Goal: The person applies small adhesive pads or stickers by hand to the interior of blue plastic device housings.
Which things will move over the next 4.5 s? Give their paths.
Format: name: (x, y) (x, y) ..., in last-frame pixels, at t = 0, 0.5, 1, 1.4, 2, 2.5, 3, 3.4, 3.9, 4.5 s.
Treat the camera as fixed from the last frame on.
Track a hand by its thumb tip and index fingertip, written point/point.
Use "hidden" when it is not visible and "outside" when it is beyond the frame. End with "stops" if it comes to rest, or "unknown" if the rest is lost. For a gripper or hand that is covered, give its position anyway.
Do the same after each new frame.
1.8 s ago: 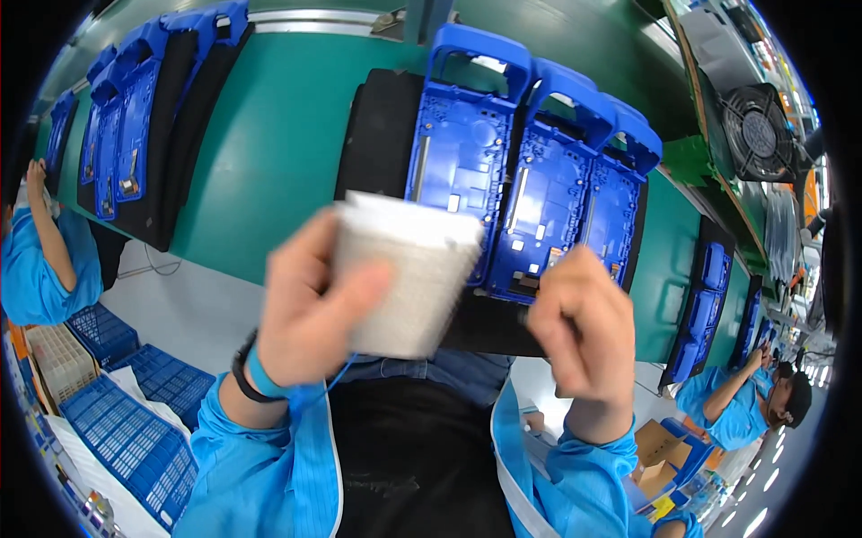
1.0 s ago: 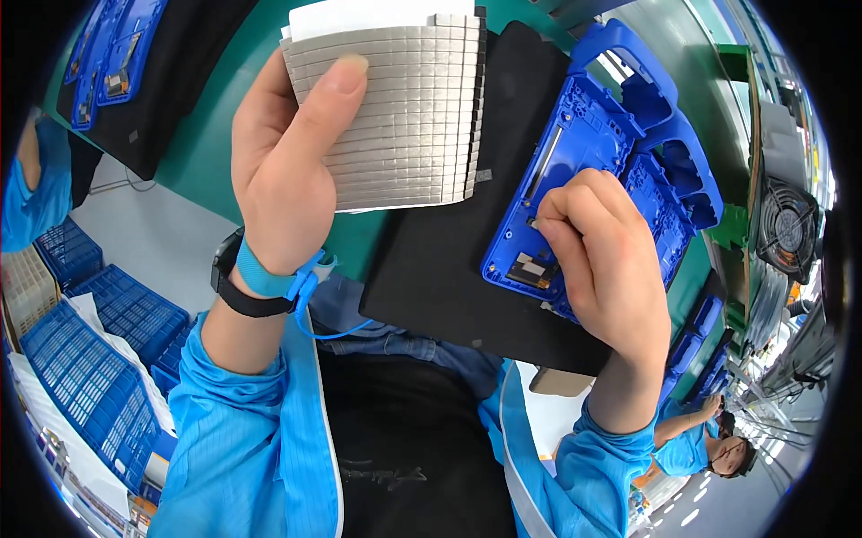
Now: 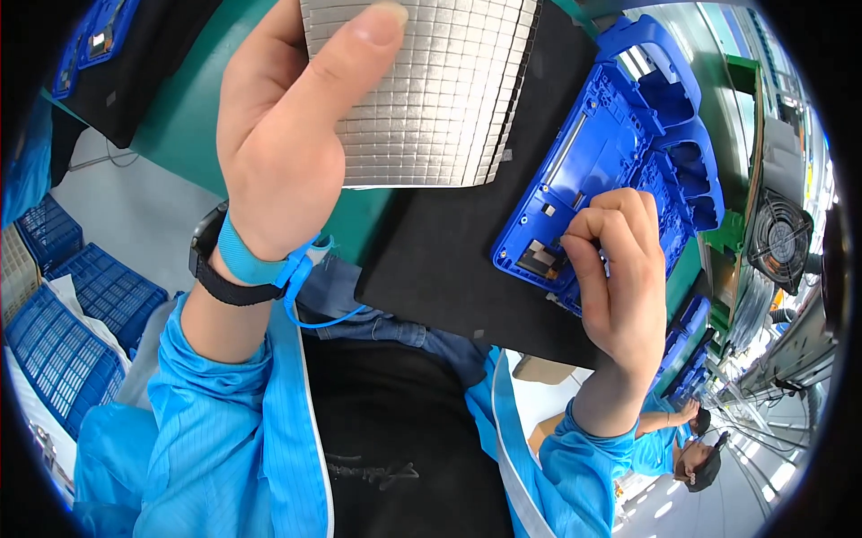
stack of silver adhesive pad sheets: (424, 87) (425, 99) (414, 113) (544, 275) (483, 224) (462, 226) (466, 226) (464, 227) (482, 239) (541, 295)
left hand: (317, 34)/outside (352, 18)/outside (342, 52)/outside (540, 294)/(551, 213) (477, 204)/(482, 154) (441, 200)/(451, 150) (449, 208)/(456, 145) (445, 206)/(443, 145) (465, 235)/(452, 155) (535, 312)/(538, 242)
right hand: (575, 235)/(583, 234) (570, 241)/(576, 238) (569, 240)/(579, 233) (600, 274)/(631, 268) (624, 286)/(635, 283) (609, 260)/(612, 259) (609, 261)/(615, 258) (608, 281)/(616, 279) (603, 283)/(612, 281) (611, 292)/(627, 287)

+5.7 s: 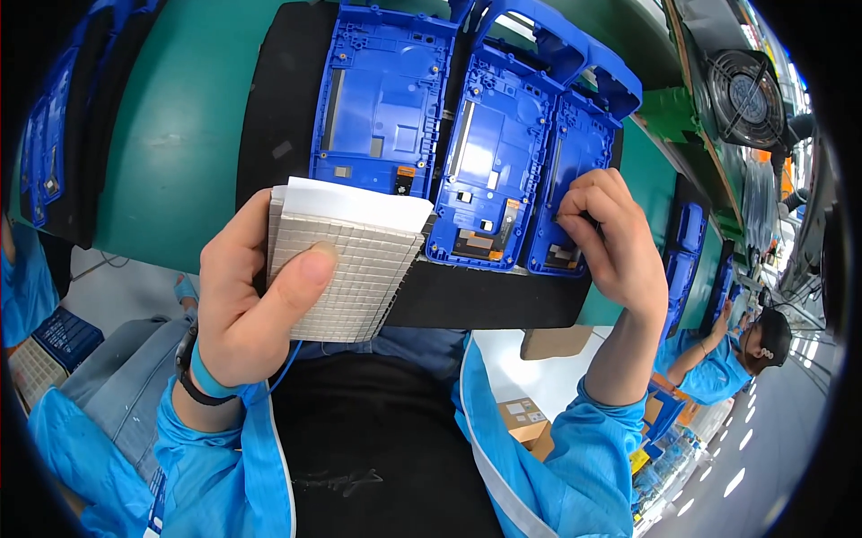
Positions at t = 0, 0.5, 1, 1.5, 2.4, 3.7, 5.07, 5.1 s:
stack of silver adhesive pad sheets: (345, 258) (346, 259) (415, 285) (429, 275) (398, 306) (313, 278) (260, 177) (275, 177)
left hand: (323, 257)/(333, 208) (325, 258)/(336, 207) (406, 290)/(408, 236) (437, 302)/(438, 243) (389, 311)/(389, 246) (287, 285)/(287, 215) (208, 180)/(240, 158) (229, 193)/(256, 174)
right hand: (572, 221)/(573, 217) (569, 221)/(572, 217) (539, 254)/(552, 241) (452, 276)/(464, 267) (589, 243)/(592, 239) (586, 245)/(588, 238) (596, 251)/(594, 251) (609, 254)/(607, 254)

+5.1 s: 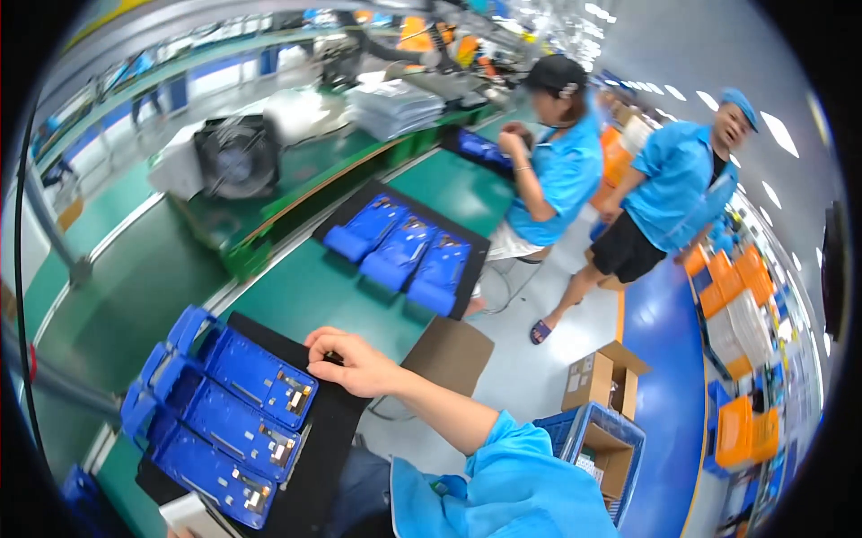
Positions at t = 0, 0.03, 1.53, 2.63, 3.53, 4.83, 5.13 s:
stack of silver adhesive pad sheets: (195, 518) (198, 513) (320, 449) (281, 481) (168, 501) (192, 491) (201, 502)
blue plastic housing: (202, 471) (202, 471) (276, 312) (295, 317) (347, 239) hidden hidden
blue plastic housing: (222, 420) (222, 420) (327, 338) (373, 280) stops
blue plastic housing: (249, 370) (249, 370) (383, 363) (424, 303) stops
black foam mat: (307, 457) (307, 457) (355, 316) (332, 285) stops
left hand: (181, 532)/(185, 518) (189, 531)/(194, 518) (294, 441)/(287, 416) (261, 483)/(253, 448) (147, 510)/(135, 486) (169, 480)/(175, 462) (177, 489)/(182, 476)
right hand: (308, 372)/(313, 369) (315, 360)/(321, 357) (433, 343)/(432, 347) (384, 338)/(388, 335) (349, 245)/(358, 246) (271, 398)/(277, 386) (271, 394)/(282, 390)

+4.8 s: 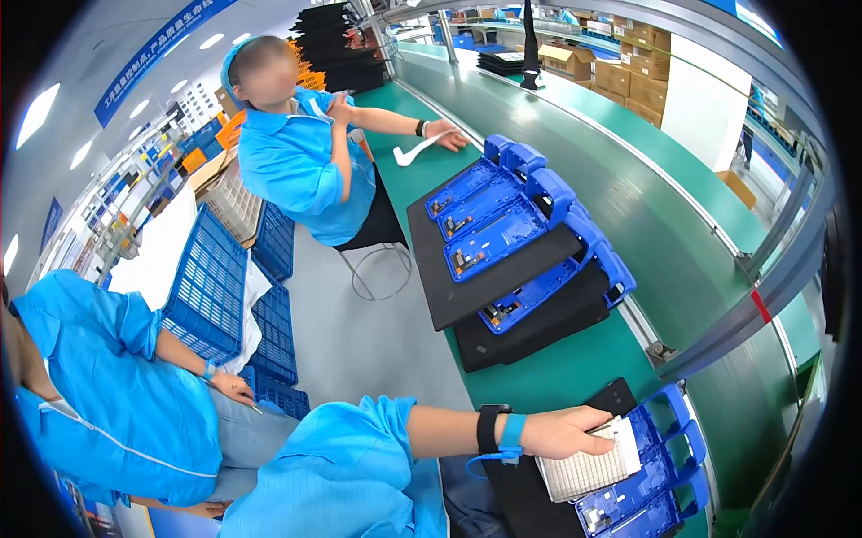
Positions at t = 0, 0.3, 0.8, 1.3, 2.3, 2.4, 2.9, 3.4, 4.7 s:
stack of silver adhesive pad sheets: (589, 460) (575, 466) (658, 441) (657, 437) (652, 487) (658, 485) (550, 463) (612, 472) (623, 479)
blue plastic housing: (633, 471) (633, 471) (633, 471) (633, 471) (633, 471) (633, 471) (587, 451) (584, 464) (584, 464)
blue plastic housing: (661, 529) (661, 529) (639, 523) (638, 524) outside outside (625, 535) stops
black foam mat: (552, 498) (552, 498) (526, 515) (526, 521) outside stops
left hand: (613, 449)/(618, 446) (601, 453)/(603, 449) (673, 447)/(687, 420) (679, 450)/(679, 438) (671, 501)/(678, 483) (673, 495)/(687, 476) (566, 448)/(582, 421) (613, 457)/(625, 438) (641, 464)/(649, 455)

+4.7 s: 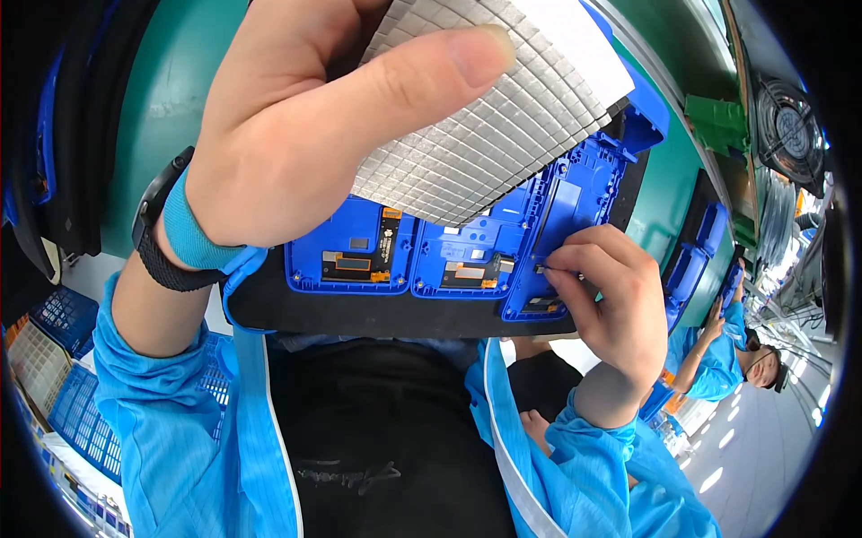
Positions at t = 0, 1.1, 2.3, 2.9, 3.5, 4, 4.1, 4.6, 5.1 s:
stack of silver adhesive pad sheets: (485, 114) (510, 306) (427, 303) (457, 315) (438, 336) (242, 160) (242, 156) (240, 171) (237, 180)
left hand: (505, 46)/(504, 20) (511, 335)/(522, 290) (407, 313)/(404, 222) (446, 329)/(455, 259) (442, 335)/(450, 258) (143, 168)/(165, 99) (145, 163)/(164, 94) (153, 184)/(171, 100) (153, 184)/(179, 110)
right hand: (558, 275)/(560, 266) (530, 310)/(555, 311) (563, 286)/(564, 279) (532, 302)/(554, 296) (483, 303)/(496, 318) (500, 230)/(500, 228) (497, 224)/(497, 222) (496, 221)/(493, 218) (515, 228)/(518, 225)

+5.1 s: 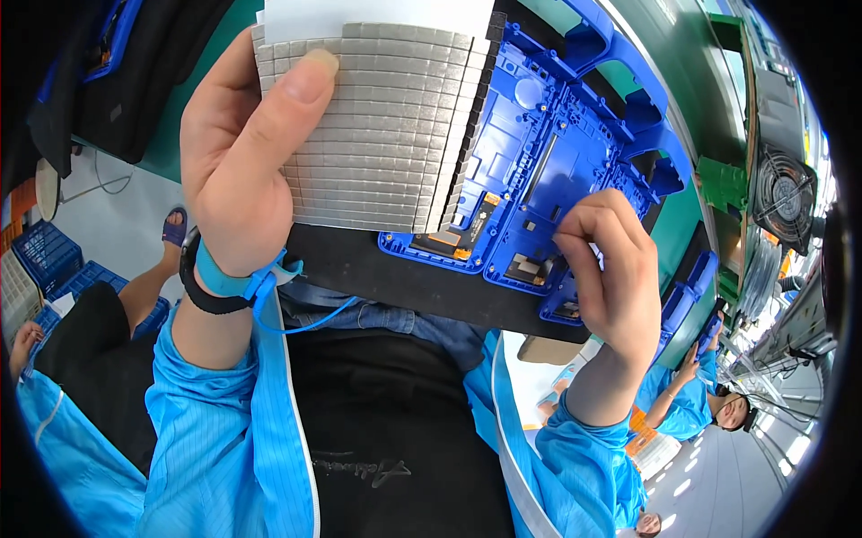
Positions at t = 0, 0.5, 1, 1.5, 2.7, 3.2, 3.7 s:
stack of silver adhesive pad sheets: (380, 118) (378, 124) (384, 125) (458, 242) (298, 92) (309, 96) (303, 99)
left hand: (290, 83)/(330, 30) (237, 86)/(246, 36) (305, 82)/(326, 32) (439, 257)/(462, 155) (188, 87)/(208, 28) stops
right hand: (562, 237)/(569, 234) (555, 255)/(558, 250) (557, 253)/(562, 246) (521, 223)/(542, 209) (473, 181)/(476, 179) (477, 182)/(483, 180) (498, 210)/(499, 208)

